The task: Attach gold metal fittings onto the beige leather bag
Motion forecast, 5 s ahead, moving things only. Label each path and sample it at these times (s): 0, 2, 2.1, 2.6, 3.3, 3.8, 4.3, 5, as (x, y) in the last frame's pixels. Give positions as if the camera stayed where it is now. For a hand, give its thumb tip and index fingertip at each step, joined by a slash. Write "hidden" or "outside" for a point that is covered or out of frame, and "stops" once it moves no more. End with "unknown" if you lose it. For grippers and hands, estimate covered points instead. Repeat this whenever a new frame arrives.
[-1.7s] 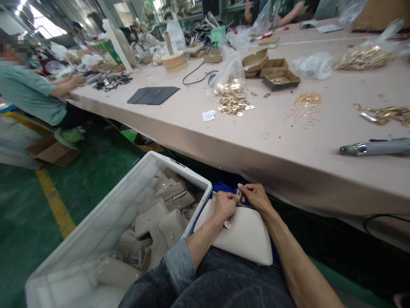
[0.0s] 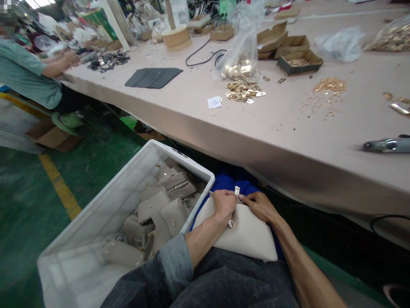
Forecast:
beige leather bag: (240, 231) (234, 216) (233, 211) (232, 211) (240, 224) (237, 226) stops
gold metal fitting: hidden hidden (251, 93) (242, 118) (236, 185) (234, 187) (234, 188) (233, 191)
left hand: (235, 197)/(236, 193) (230, 192)/(232, 188) (230, 191)/(232, 187) (228, 191)/(230, 187) (235, 192)/(237, 187) (234, 193)/(238, 188) (234, 192)/(238, 189) (236, 194)/(241, 190)

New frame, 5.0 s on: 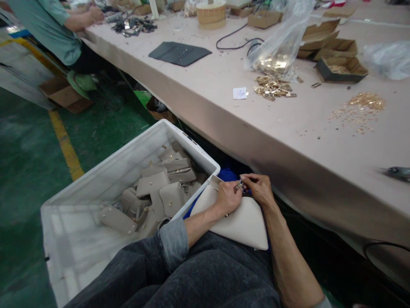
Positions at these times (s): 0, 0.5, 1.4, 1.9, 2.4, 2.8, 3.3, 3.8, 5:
right hand: (241, 177)/(240, 176) (241, 178)/(240, 178) (248, 186)/(243, 181) (245, 184)/(240, 179) (246, 184)/(241, 179) (246, 184)/(241, 179) (247, 186)/(243, 182) (248, 190)/(245, 185) (246, 184)/(241, 182)

